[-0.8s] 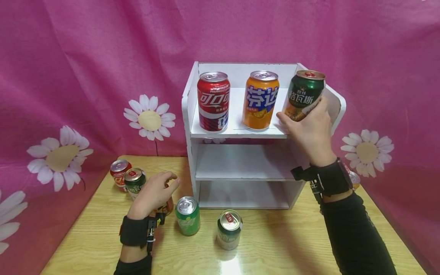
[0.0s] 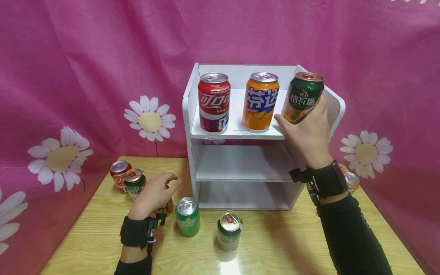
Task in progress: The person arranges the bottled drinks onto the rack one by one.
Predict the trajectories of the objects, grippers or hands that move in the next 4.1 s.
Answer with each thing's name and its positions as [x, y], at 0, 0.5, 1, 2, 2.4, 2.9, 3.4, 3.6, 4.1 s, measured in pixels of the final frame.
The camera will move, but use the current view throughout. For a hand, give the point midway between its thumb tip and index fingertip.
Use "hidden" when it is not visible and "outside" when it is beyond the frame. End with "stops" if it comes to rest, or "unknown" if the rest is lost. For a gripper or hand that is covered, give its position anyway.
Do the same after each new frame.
right hand: [295, 105] [295, 107] [296, 106] [295, 109] [296, 109] [296, 108] [299, 122] [301, 139] [291, 197]

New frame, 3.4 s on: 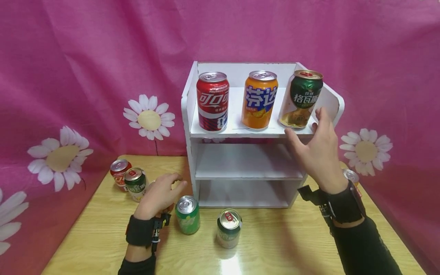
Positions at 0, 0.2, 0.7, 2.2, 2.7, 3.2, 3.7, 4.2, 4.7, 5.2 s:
red Coca-Cola can: [165, 205] [165, 205] [165, 205] [160, 197] [160, 197] [154, 189] [171, 183] [207, 177] [224, 165] [222, 158]
left hand: [189, 179] [190, 180] [184, 185] [168, 188] [170, 189] [165, 181] [182, 175] [217, 170] [231, 159] [228, 149]
right hand: [298, 121] [301, 138] [290, 195] [288, 208] stops

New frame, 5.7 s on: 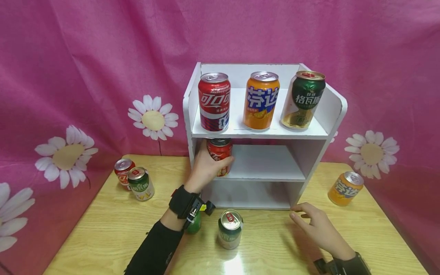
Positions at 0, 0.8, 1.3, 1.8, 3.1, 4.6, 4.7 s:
left hand: [227, 147] [222, 152] [222, 153] [223, 152] [220, 150] [220, 153] [218, 157]

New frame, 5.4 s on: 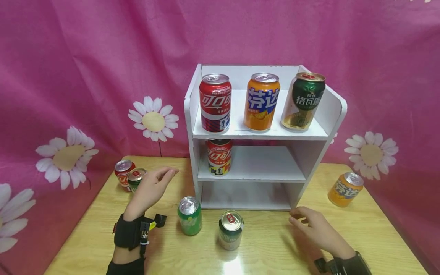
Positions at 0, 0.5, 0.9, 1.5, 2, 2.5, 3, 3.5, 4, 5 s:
orange Fanta can: [345, 189] [345, 189] [345, 189] [345, 189] [343, 188] [344, 190] [335, 199] [323, 196] [312, 185] [279, 166]
right hand: [288, 213] [318, 207] unknown

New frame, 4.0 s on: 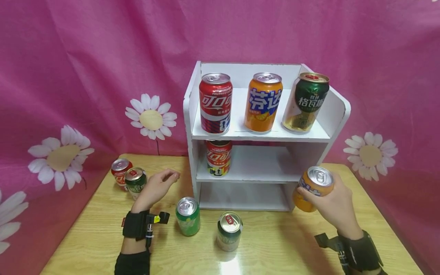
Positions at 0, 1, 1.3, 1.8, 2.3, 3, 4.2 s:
orange Fanta can: [313, 189] [281, 170] [273, 166] [264, 161] [263, 159] [259, 158] [258, 158]
right hand: [308, 179] [278, 162] [270, 158] [262, 152] [259, 159] [255, 158] [255, 160]

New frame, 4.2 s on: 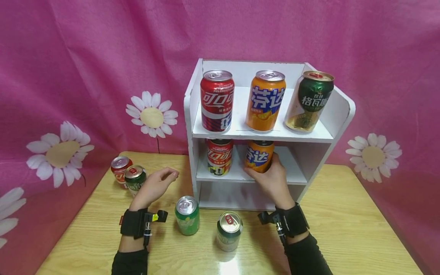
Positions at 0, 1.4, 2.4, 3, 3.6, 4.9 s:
right hand: [256, 160] [255, 158] [255, 160] [254, 160] [254, 159] [229, 222]

